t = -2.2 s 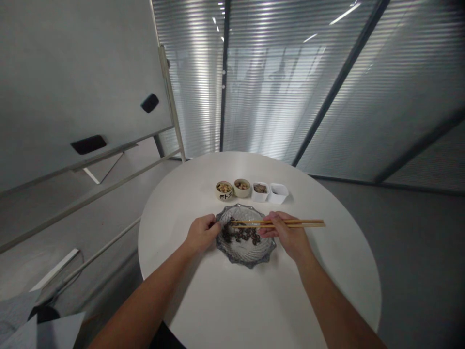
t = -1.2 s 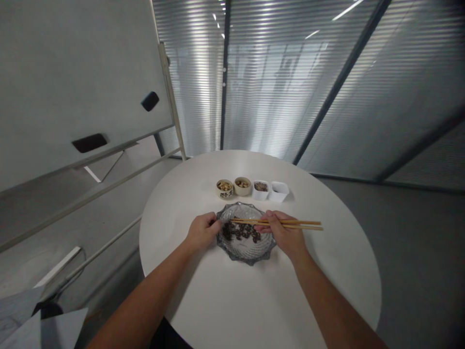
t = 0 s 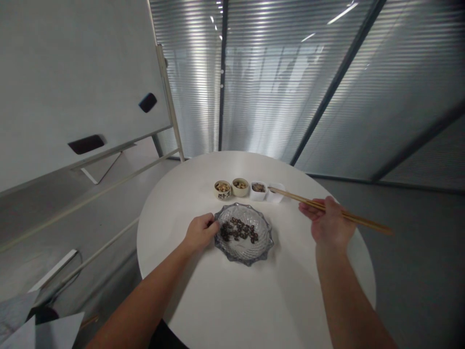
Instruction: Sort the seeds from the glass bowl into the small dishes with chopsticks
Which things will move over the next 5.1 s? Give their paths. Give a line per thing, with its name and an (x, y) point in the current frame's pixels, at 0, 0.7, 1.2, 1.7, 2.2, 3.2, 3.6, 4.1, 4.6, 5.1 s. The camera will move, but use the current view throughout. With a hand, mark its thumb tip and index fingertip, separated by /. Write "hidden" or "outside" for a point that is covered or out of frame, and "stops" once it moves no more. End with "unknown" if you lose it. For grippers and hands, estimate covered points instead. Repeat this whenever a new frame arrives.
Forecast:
pair of wooden chopsticks: (324, 207) (311, 210) (283, 223) (280, 227) (288, 234) (292, 230) (288, 232) (287, 233) (293, 234) (277, 230)
right hand: (326, 194)/(316, 202) (315, 197)/(300, 205) (281, 209)/(270, 222) (267, 224)/(267, 229) (275, 231)/(279, 231) (288, 220)/(282, 228) (282, 223)/(281, 230) (277, 227)/(279, 233) (281, 222)/(278, 232) (267, 220)/(263, 229)

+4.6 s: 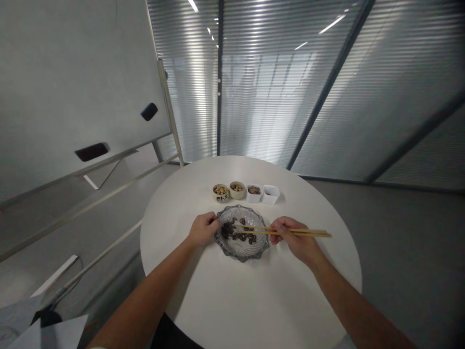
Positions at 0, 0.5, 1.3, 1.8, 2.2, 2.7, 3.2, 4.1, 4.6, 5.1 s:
pair of wooden chopsticks: (283, 232) (269, 228) (264, 227) (269, 229) (264, 229) (266, 230) (306, 207) (300, 220) (267, 227) (271, 230)
right hand: (273, 221)/(271, 230) (259, 219)/(256, 228) (254, 218)/(250, 225) (265, 216)/(259, 226) (258, 218)/(252, 228) (259, 217)/(253, 228) (302, 194)/(291, 203) (288, 207)/(282, 215) (258, 218)/(255, 229) (261, 220)/(258, 230)

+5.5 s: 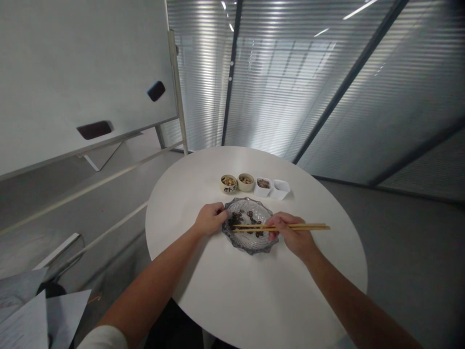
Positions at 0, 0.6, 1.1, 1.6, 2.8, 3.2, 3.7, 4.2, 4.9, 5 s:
pair of wooden chopsticks: (281, 228) (284, 227) (285, 229) (284, 229) (291, 227) (286, 224) (283, 223) (294, 223) (287, 223) (286, 223)
right hand: (273, 217)/(267, 227) (275, 217)/(271, 227) (277, 218)/(273, 228) (275, 216)/(270, 226) (280, 217)/(278, 223) (277, 212)/(274, 219) (275, 210)/(272, 220) (292, 209)/(282, 218) (284, 210)/(276, 219) (282, 210)/(276, 220)

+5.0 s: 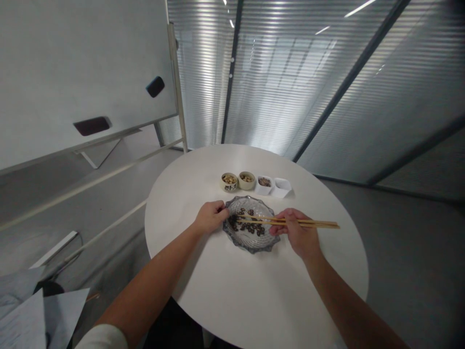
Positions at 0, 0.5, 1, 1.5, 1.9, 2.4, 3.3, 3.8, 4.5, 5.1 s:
right hand: (285, 209)/(277, 218) (280, 203)/(274, 215) (281, 209)/(276, 220) (276, 207)/(271, 218) (277, 209)/(272, 220) (272, 208)/(269, 219) (274, 211)/(274, 219) (273, 204)/(269, 215) (282, 205)/(277, 215) (280, 208)/(277, 218)

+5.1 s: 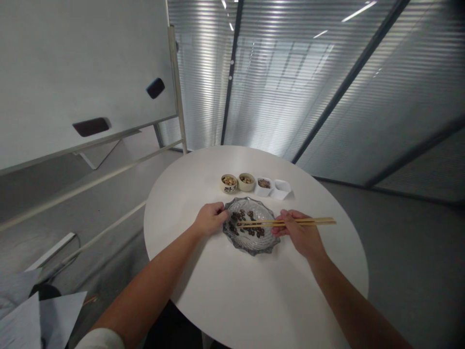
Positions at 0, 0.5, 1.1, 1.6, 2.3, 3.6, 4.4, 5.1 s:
pair of wooden chopsticks: (286, 223) (288, 222) (298, 227) (286, 217) (284, 219) (283, 222) (286, 225) (283, 221)
right hand: (280, 210)/(277, 220) (286, 207)/(279, 219) (298, 213)/(291, 223) (281, 205)/(277, 214) (276, 207)/(274, 217) (273, 211)/(271, 222) (278, 216)/(274, 223) (268, 212)/(267, 221)

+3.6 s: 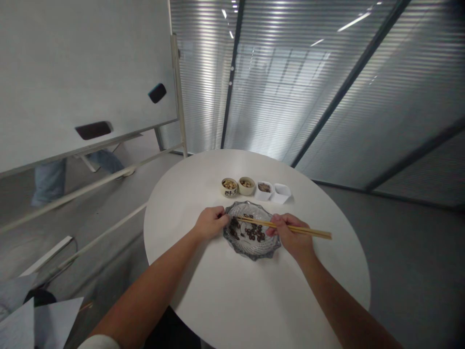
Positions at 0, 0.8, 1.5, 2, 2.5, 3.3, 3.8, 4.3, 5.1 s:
right hand: (273, 215)/(272, 227) (279, 220)/(274, 228) (269, 216)/(268, 225) (271, 210)/(269, 219) (272, 214)/(270, 224) (276, 214)/(272, 223) (273, 214)/(268, 224) (286, 214)/(278, 223) (276, 215)/(270, 226)

